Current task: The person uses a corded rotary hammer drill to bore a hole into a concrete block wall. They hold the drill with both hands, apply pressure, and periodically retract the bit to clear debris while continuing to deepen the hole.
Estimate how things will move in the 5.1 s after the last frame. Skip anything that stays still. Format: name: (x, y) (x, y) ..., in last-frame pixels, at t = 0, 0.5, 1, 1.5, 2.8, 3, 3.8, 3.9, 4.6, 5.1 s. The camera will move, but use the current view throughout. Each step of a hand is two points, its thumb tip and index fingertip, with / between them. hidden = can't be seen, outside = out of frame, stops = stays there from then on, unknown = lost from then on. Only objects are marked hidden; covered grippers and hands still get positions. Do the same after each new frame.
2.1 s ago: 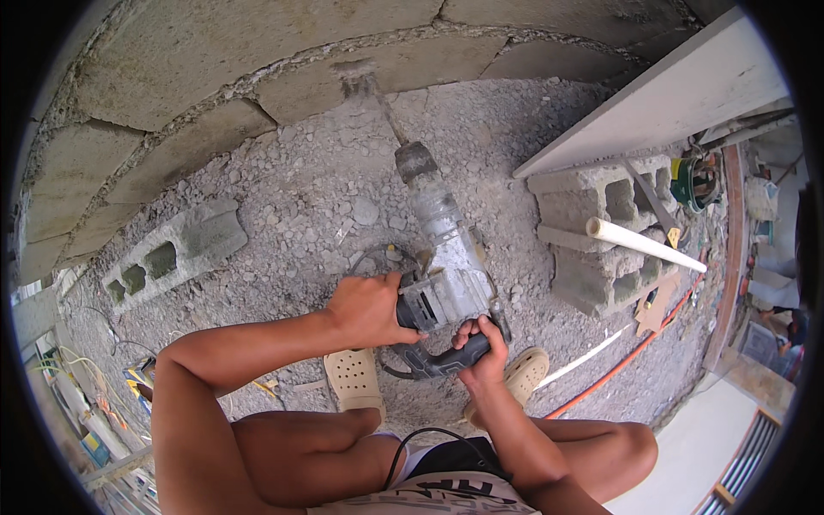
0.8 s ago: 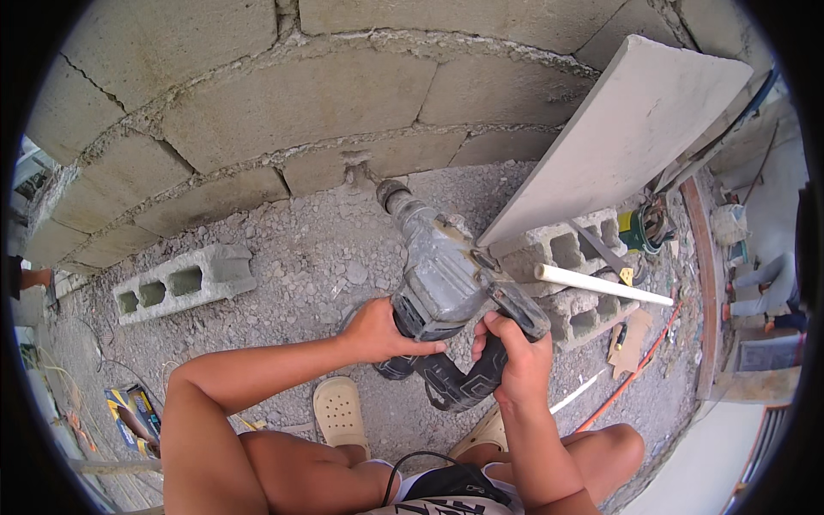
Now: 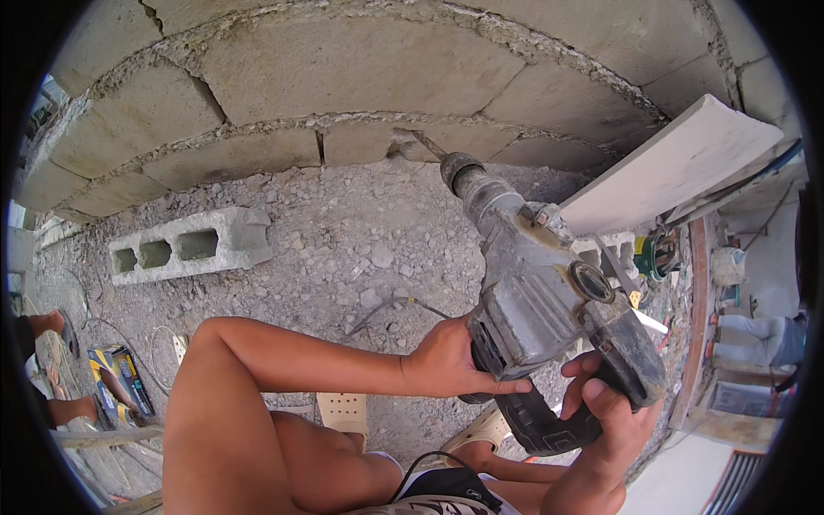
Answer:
gray rotary hammer drill: (538, 294) (530, 197) (492, 263) (532, 253) (535, 216) (519, 210) (488, 228) (500, 252) (499, 269) (524, 209)
left hand: (520, 391)/(512, 322) (553, 292)/(544, 263) (499, 339)/(492, 304) (532, 351)/(525, 298) (561, 290)/(539, 235) (559, 289)/(538, 226) (517, 287)/(502, 238) (526, 316)/(513, 254) (543, 278)/(557, 249) (584, 288)/(563, 209)
right hand: (590, 385)/(597, 348) (591, 198)/(583, 203) (532, 311)/(528, 300) (586, 328)/(586, 305) (584, 255)/(584, 244) (573, 249)/(577, 241) (519, 258)/(526, 248) (533, 310)/(539, 289) (507, 374)/(547, 305) (574, 293)/(595, 226)

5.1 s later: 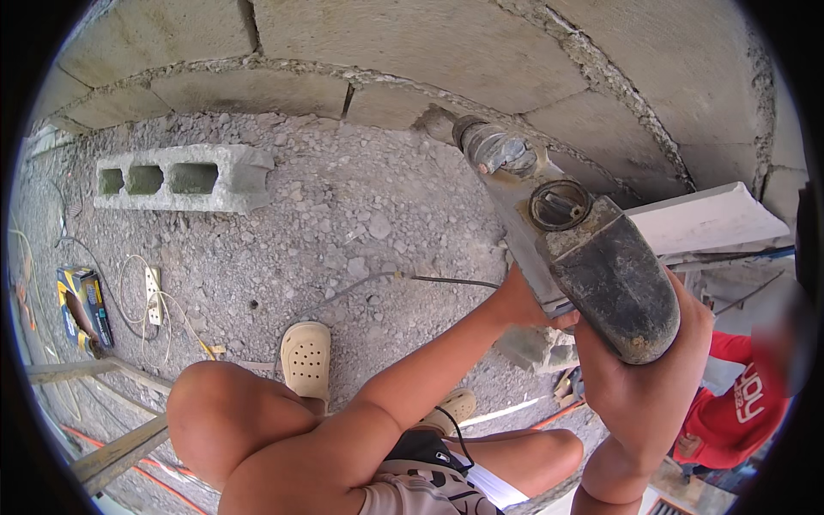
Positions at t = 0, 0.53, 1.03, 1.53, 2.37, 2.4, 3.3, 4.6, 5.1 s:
gray rotary hammer drill: (556, 232) (559, 189) (554, 174) (490, 154) (515, 271) (520, 281) (514, 299) (508, 242) (542, 290)
left hand: (582, 317)/(583, 238) (587, 275)/(578, 207) (587, 235)/(579, 185) (544, 203)/(548, 172) (528, 331)/(533, 268) (526, 340)/(532, 275) (487, 344)/(489, 301) (514, 307)/(515, 253) (522, 339)/(520, 291)
right hand: (592, 330)/(628, 277) (608, 223)/(620, 216) (591, 147)/(618, 171) (496, 115)/(523, 125) (543, 324)/(548, 307) (541, 344)/(548, 325) (528, 357)/(534, 346) (535, 288)/(537, 279) (569, 353)/(569, 337)

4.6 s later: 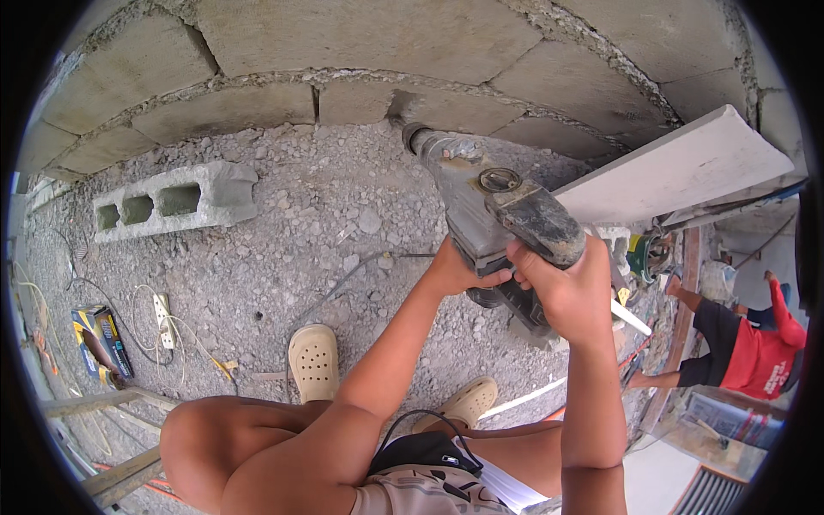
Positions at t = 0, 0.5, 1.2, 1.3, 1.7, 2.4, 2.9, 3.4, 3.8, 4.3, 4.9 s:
gray rotary hammer drill: (489, 212) (538, 259) (547, 239) (553, 233) (545, 207) (522, 156) (542, 139) (497, 160) (498, 223) (460, 260) (474, 282)
left hand: (512, 281)/(504, 226) (527, 315)/(517, 265) (538, 297)/(526, 253) (546, 292)/(535, 247) (548, 279)/(538, 229) (560, 225)/(541, 164) (573, 198)/(557, 160) (526, 213)/(510, 175) (503, 278)/(495, 237) (442, 296)/(430, 279) (636, 417)/(586, 423)
right hand: (518, 253)/(520, 243) (575, 322)/(573, 305) (588, 280)/(586, 275) (598, 271)/(596, 267) (592, 248)/(591, 243) (563, 142)/(572, 149) (587, 102)/(588, 135) (539, 143)/(544, 164) (530, 247)/(529, 254) (499, 254)/(478, 256) (467, 178)/(455, 201)

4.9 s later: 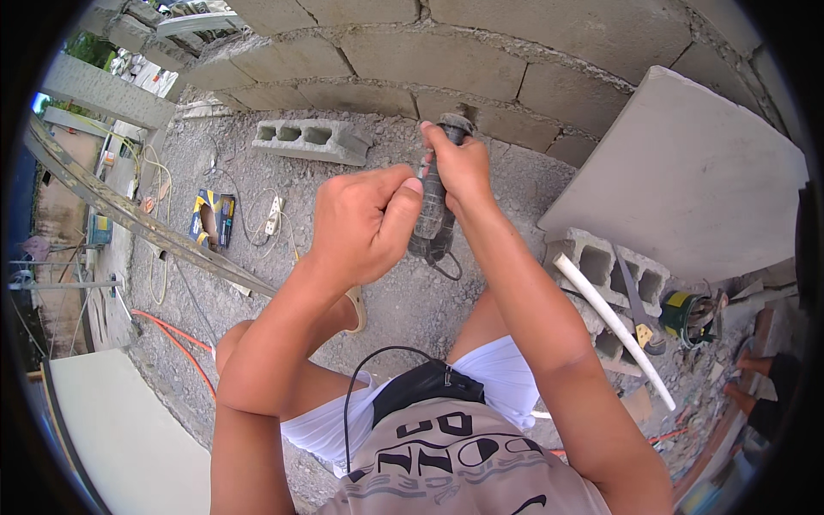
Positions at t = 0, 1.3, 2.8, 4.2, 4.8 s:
gray rotary hammer drill: (435, 187) (445, 163) (482, 182) (469, 198) (465, 225)
left hand: (415, 192)/(407, 209) (494, 336)/(476, 315) (476, 204)/(474, 196) (464, 241)/(471, 236) (441, 281)/(458, 251)
right hand: (427, 124)/(433, 141) (438, 93)/(444, 108) (513, 153)/(507, 166) (472, 191)/(474, 200) (437, 268)/(436, 264)

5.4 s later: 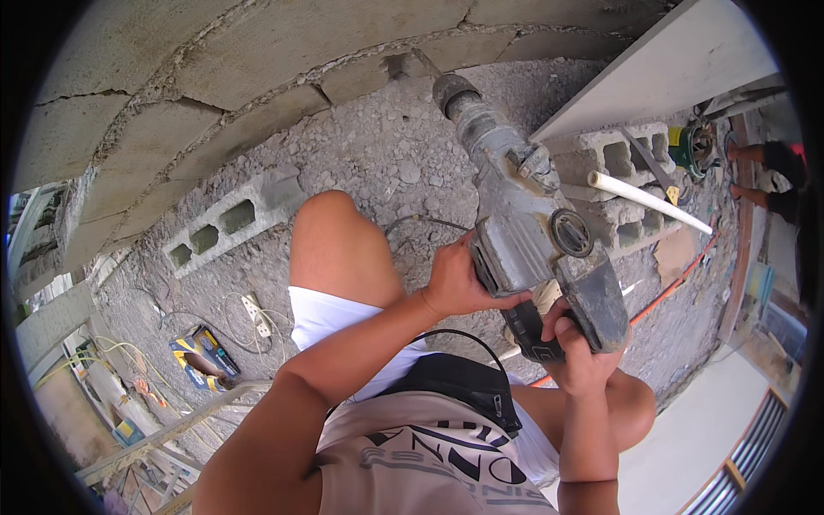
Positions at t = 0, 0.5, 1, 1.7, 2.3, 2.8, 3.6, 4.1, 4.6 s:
gray rotary hammer drill: (534, 232) (546, 210) (549, 197) (541, 189) (509, 247) (486, 244) (460, 235) (448, 207) (526, 248)
left hand: (521, 297)/(500, 231) (537, 269)/(498, 213) (539, 260)/(505, 204) (539, 257)/(514, 218) (514, 303)/(509, 253) (496, 273)/(493, 245) (486, 270)/(483, 247) (493, 251)/(481, 235) (522, 300)/(508, 253)
right hand: (561, 322)/(559, 304) (591, 262)/(583, 263) (595, 250)/(590, 245) (583, 251)/(578, 245) (528, 357)/(543, 335) (498, 346)/(519, 316) (469, 337)/(495, 301) (449, 301)/(485, 262) (536, 340)/(545, 320)

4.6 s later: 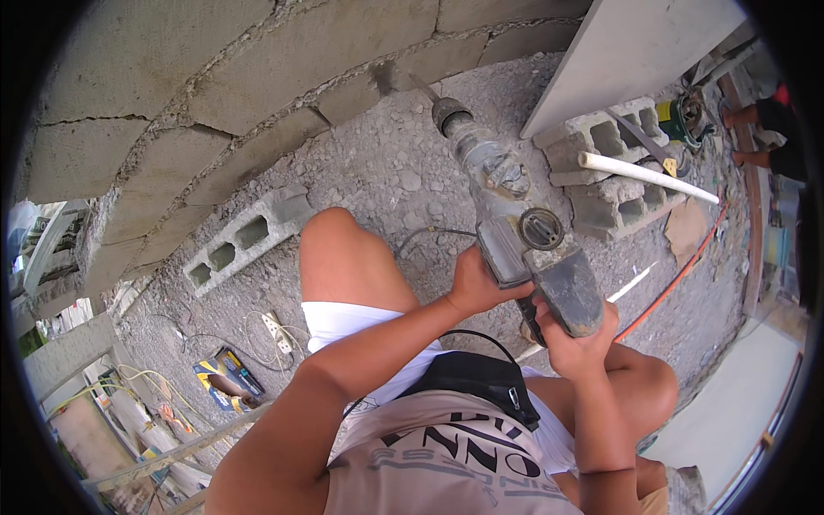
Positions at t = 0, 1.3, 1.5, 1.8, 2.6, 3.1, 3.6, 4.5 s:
gray rotary hammer drill: (521, 229) (522, 218) (524, 213) (526, 192) (525, 185) (526, 191) (522, 192) (508, 231)
left hand: (528, 285)/(510, 241) (525, 275)/(509, 224) (536, 267)/(517, 216) (544, 262)/(524, 209) (540, 258)/(518, 211) (536, 262)/(515, 212) (531, 264)/(511, 212) (526, 289)/(506, 238)
right hand: (539, 313)/(546, 292) (547, 297)/(558, 269) (548, 296)/(560, 265) (559, 284)/(571, 247) (559, 279)/(569, 246) (554, 283)/(564, 253) (550, 282)/(557, 253) (528, 324)/(531, 306)

